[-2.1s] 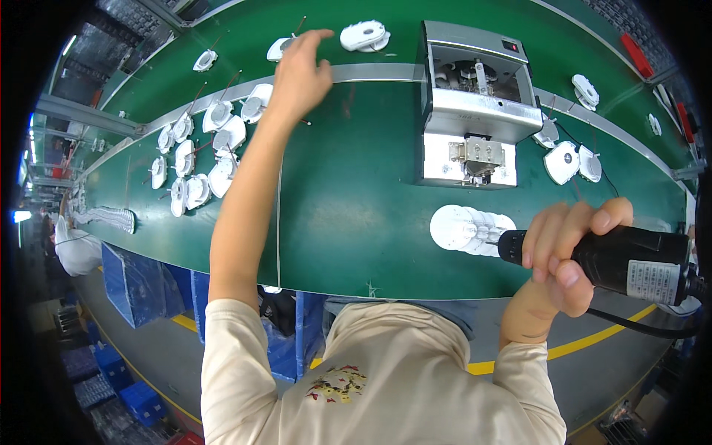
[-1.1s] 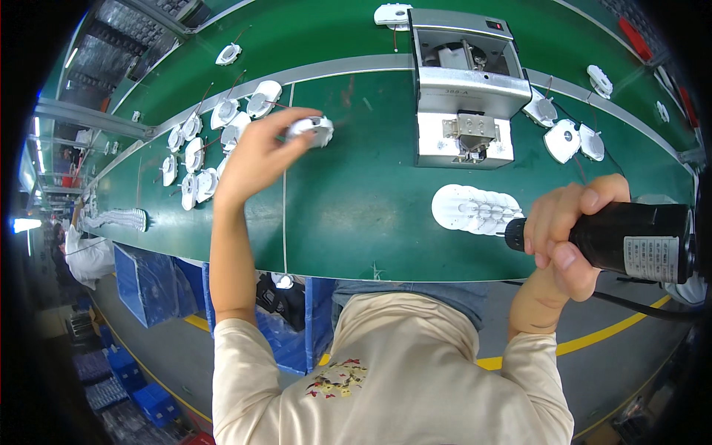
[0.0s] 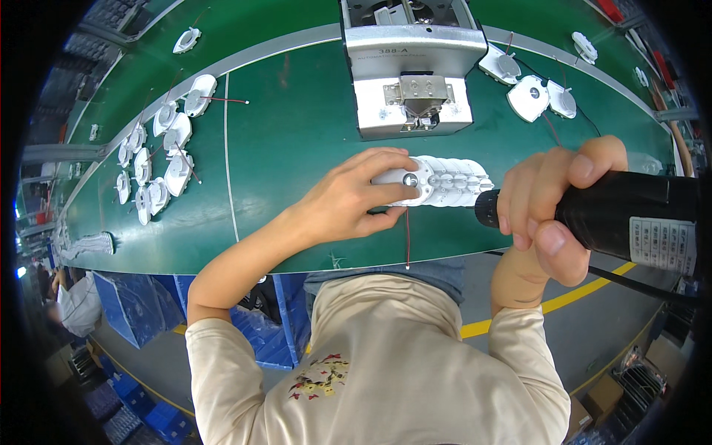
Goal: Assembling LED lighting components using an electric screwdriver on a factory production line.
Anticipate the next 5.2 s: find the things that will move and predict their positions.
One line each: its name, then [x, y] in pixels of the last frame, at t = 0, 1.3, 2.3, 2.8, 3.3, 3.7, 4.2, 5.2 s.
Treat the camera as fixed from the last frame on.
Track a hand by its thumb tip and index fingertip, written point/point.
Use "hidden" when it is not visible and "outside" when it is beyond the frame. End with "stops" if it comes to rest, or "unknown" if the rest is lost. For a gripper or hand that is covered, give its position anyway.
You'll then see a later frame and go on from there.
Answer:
black electric screwdriver: [595, 217] [529, 109] [550, 92] [531, 116] [518, 205] [539, 189] [598, 168] [591, 185]
white LED module with red wire: [405, 184] [405, 183] [405, 185] [405, 184] [406, 188] [393, 185] outside outside
white LED module with red wire: [187, 40] [187, 40] [187, 40] [187, 40] [187, 40] [187, 40] [187, 40] [233, 102]
left hand: [393, 208]/[411, 197] [396, 212]/[408, 200] [397, 212]/[403, 201] [399, 214]/[406, 199] [394, 212]/[408, 202] [379, 216]/[398, 196] [274, 14]/outside [278, 100]/[265, 90]
right hand: [538, 235]/[583, 155] [517, 120]/[519, 6] [544, 98]/outside [488, 131]/[498, 43] [440, 211]/[484, 151] [515, 247]/[559, 118] [550, 184]/[582, 117] [537, 196]/[563, 125]

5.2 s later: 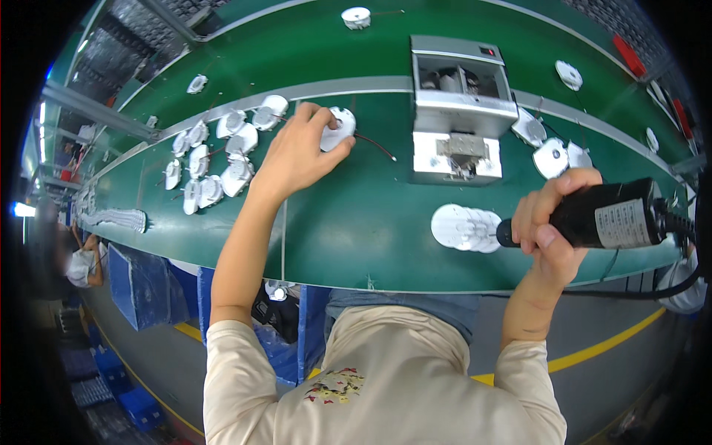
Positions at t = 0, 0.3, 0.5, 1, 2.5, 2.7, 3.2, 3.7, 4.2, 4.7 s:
black electric screwdriver: [584, 220] [605, 242] [602, 229] [594, 214] [536, 202] [532, 199] [566, 130] [537, 201] [539, 255] [584, 229]
white LED module with red wire: [337, 128] [348, 151] [432, 220] [449, 221] [441, 232] [441, 230] [442, 231] [443, 231] [445, 233] [359, 190]
left hand: [339, 134]/[328, 123] [329, 175]/[332, 158] [409, 238]/[429, 232] [429, 245]/[449, 237] [433, 255]/[438, 248] [433, 255]/[440, 248] [431, 256]/[440, 248] [433, 255]/[441, 246] [429, 257]/[443, 252] [346, 216]/[360, 191]
right hand: [542, 229]/[565, 176] [563, 253]/[590, 196] [566, 245]/[590, 181] [559, 230]/[585, 156] [477, 207]/[504, 160] [463, 209]/[487, 168] [542, 124]/[547, 50] [501, 209]/[525, 148] [474, 252]/[513, 216] [560, 255]/[597, 194]

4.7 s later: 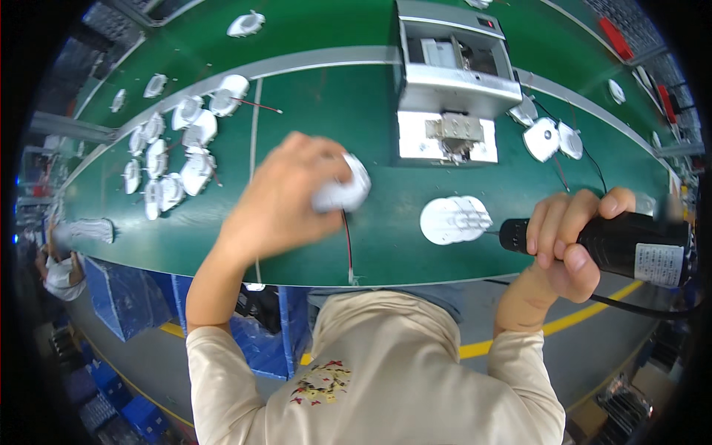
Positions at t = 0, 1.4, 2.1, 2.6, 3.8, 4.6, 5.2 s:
black electric screwdriver: [601, 243] [611, 261] [605, 269] [612, 240] [556, 197] [563, 103] [549, 263]
white LED module with red wire: [343, 185] [564, 59] stops
white LED module with red wire: [246, 23] [304, 160] [454, 231] [456, 226] [433, 221] stops
left hand: [326, 210]/[341, 181] [300, 166]/[295, 142] [419, 243]/[446, 237] [441, 249]/[448, 235] [426, 245]/[434, 236] stops
right hand: [574, 268]/[616, 206] [570, 262]/[600, 215] [558, 275]/[596, 221] [589, 248]/[625, 170] [496, 192]/[524, 143] [521, 96]/[531, 32] [484, 252]/[534, 216]

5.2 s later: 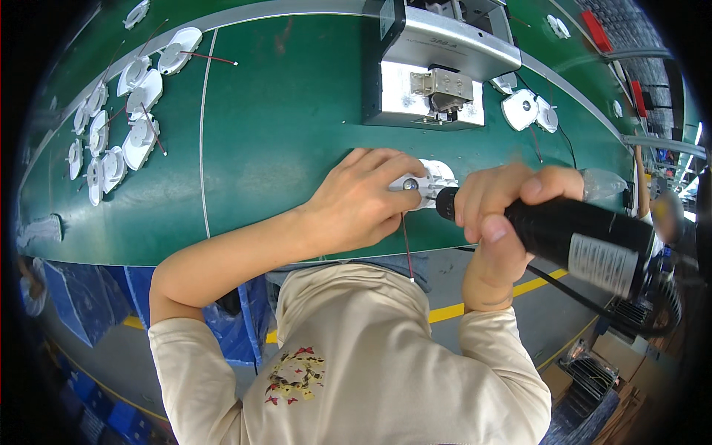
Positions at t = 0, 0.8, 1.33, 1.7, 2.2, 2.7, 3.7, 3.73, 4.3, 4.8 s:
black electric screwdriver: [553, 231] [593, 232] [590, 225] [594, 229] [588, 238] [593, 205] [583, 143] [582, 143] [580, 140] [592, 171]
white LED module with red wire: [409, 186] outside outside stops
white LED module with red wire: hidden hidden outside outside [278, 53] [179, 47] stops
white LED module with red wire: [136, 14] [136, 14] [136, 14] [136, 14] [136, 14] outside [202, 259] stops
left hand: [394, 211]/[408, 204] outside outside outside [262, 62]/[273, 40] outside [225, 272]/[220, 259] [230, 264]/[224, 252] [235, 160]/[233, 151] [123, 286]/[119, 279]
right hand: [482, 218]/[535, 181] [552, 238]/[587, 189] [542, 227]/[576, 182] [551, 226]/[579, 187] [542, 243]/[572, 189] [561, 205]/[591, 162] [581, 135]/[581, 80] [580, 130]/[580, 77] [574, 133]/[580, 87] [585, 162]/[592, 118]

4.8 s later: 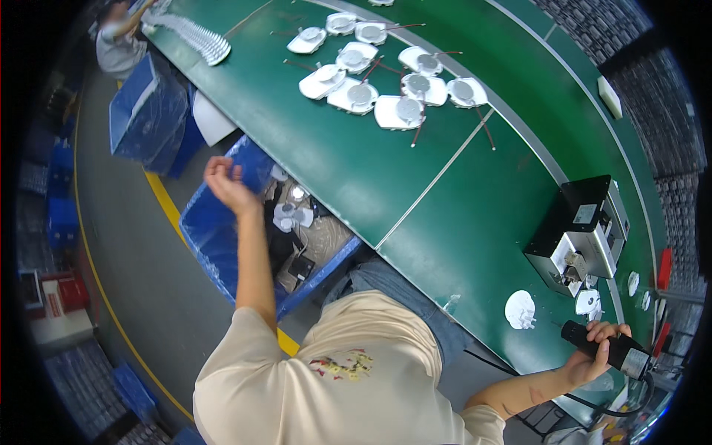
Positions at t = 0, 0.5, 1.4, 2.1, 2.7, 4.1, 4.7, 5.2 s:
white LED module with red wire: [466, 92] [466, 92] [471, 75] [94, 52] hidden hidden hidden hidden
bunch of white LED modules: [421, 89] [421, 89] [424, 101] [143, 108] [298, 222] hidden [307, 230] [307, 230]
bunch of white LED modules: [345, 78] [345, 78] [345, 78] [345, 78] [345, 78] [345, 78] [378, 90] [259, 94]
left hand: [219, 167]/[220, 158] [451, 129]/[451, 72] [444, 101]/[439, 74] [100, 91]/[147, 49] [308, 224]/[306, 217] [389, 108]/[365, 52] [369, 99]/[364, 94] [246, 76]/[254, 69]
right hand: [607, 340]/[622, 321] [593, 352]/[612, 325] [590, 357]/[609, 329] [593, 342]/[611, 313] [607, 347]/[619, 322] [599, 355]/[616, 331] stops

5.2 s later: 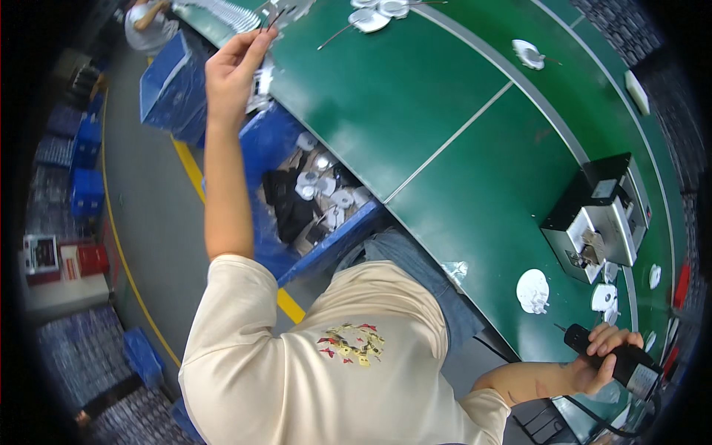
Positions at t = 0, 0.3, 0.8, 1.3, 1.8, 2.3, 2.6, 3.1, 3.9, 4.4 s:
black electric screwdriver: [614, 358] [615, 354] [612, 361] [616, 354] [610, 362] [608, 364] [607, 361] [619, 357] [620, 366] [629, 350]
bunch of white LED modules: [273, 50] [262, 168] [292, 215] [292, 215] [292, 215] [292, 215] [292, 215] hidden hidden hidden
bunch of white LED modules: [377, 11] [377, 11] [377, 11] [370, 10] [384, 50] [237, 134] [292, 189] hidden hidden hidden
white LED module with red wire: [528, 53] [528, 53] [528, 53] [528, 53] [528, 53] [528, 53] [528, 53] [528, 53] [533, 19] [467, 35]
left hand: [264, 38]/[272, 33] [275, 168]/[272, 171] [278, 168]/[276, 172] [398, 29]/outside [401, 61]/[398, 20] [250, 133]/[241, 120] [295, 201]/[280, 185] [235, 79]/[230, 68] [535, 46]/[533, 25] [456, 34]/[466, 26]
right hand: [610, 359]/[632, 329] [615, 355]/[636, 325] [609, 359]/[630, 331] [611, 349]/[630, 327] [602, 360]/[625, 333] [607, 364]/[629, 337] [610, 360]/[630, 331] [613, 358]/[630, 333] [613, 366]/[628, 351] [611, 323]/[628, 318]

